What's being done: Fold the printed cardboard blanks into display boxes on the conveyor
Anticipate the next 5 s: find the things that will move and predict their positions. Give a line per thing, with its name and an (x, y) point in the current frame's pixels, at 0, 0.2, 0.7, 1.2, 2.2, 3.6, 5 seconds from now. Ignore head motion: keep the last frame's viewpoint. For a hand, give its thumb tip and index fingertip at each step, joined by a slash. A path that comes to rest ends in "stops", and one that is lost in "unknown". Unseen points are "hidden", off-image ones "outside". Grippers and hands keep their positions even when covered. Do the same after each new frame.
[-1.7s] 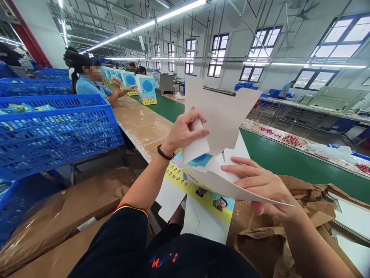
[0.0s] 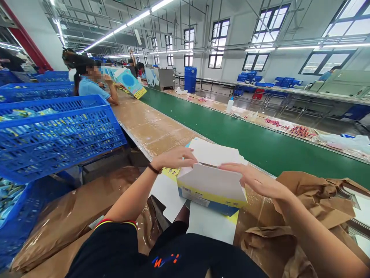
blue and yellow printed cardboard box: (213, 179) (211, 177) (212, 176) (214, 172) (285, 129) (240, 123) (240, 123)
blue and yellow printed cardboard box: (202, 216) (202, 216) (202, 216) (202, 216) (201, 182) (228, 144) hidden
left hand: (199, 164)/(196, 172) (191, 168)/(199, 166) (197, 173)/(203, 177) (198, 169)/(192, 139) (160, 179)/(157, 178) (168, 106)/(166, 108) unknown
right hand: (234, 181)/(217, 177) (237, 183)/(227, 154) (222, 178)/(212, 179) (241, 156)/(238, 152) (265, 137)/(270, 137) (243, 178)/(233, 152) unknown

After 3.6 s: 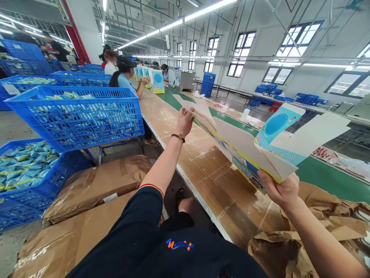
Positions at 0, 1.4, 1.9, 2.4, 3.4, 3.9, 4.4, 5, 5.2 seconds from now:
blue and yellow printed cardboard box: (243, 145) hidden hidden (234, 160) (228, 161) (227, 159) hidden (246, 145) (277, 136)

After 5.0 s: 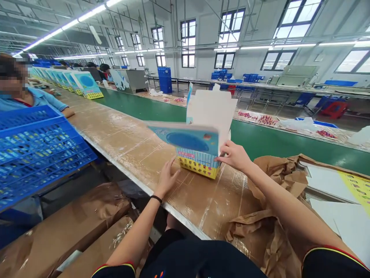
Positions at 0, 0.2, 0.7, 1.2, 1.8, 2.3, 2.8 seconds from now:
blue and yellow printed cardboard box: (202, 143) (228, 124) (248, 129) stops
blue and yellow printed cardboard box: (350, 193) (350, 193) (350, 193) outside outside outside outside
left hand: (180, 170)/(176, 159) (182, 178)/(181, 169) (177, 175)/(177, 171) (176, 174)/(175, 170) (177, 173)/(176, 169) (177, 173)/(176, 170) (215, 192)/(217, 188)
right hand: (215, 157)/(220, 155) (222, 138)/(227, 136) (234, 134)/(239, 122) outside outside (342, 255)/(343, 244) (362, 267)/(362, 277)

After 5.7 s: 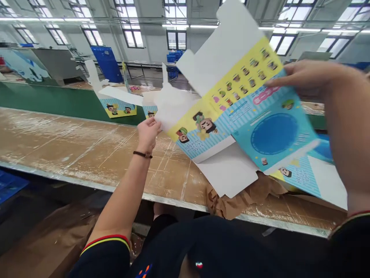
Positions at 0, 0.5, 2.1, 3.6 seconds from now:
left hand: (164, 123)/(159, 118) (177, 133)/(168, 133) (162, 121)/(162, 123) unknown
right hand: (267, 86)/(264, 87) (261, 80)/(251, 81) (255, 107)/(257, 106) (177, 136)/(159, 74)

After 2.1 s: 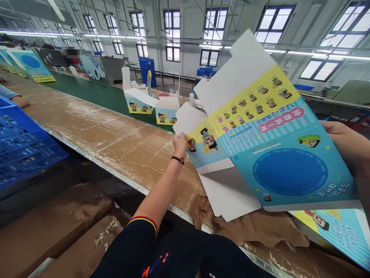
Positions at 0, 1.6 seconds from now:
right hand: (282, 133)/(285, 132) (206, 151)/(196, 91)

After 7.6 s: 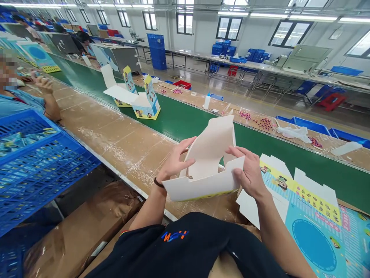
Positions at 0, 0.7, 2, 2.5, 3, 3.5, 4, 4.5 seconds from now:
blue and yellow printed cardboard box: (207, 166) (213, 163) (207, 172) (207, 174) (200, 188) (204, 188) (208, 181) (203, 182)
left hand: (196, 160)/(198, 138) (200, 160)/(199, 142) (199, 165)/(196, 142) (198, 161)/(192, 142) (182, 182)/(181, 161) (191, 180)/(183, 160) (182, 184)/(184, 162) (198, 183)/(196, 170)
right hand: (235, 169)/(225, 149) (235, 162)/(233, 149) (215, 163)/(219, 151) (215, 170)/(213, 165) (236, 191)/(231, 169) unknown

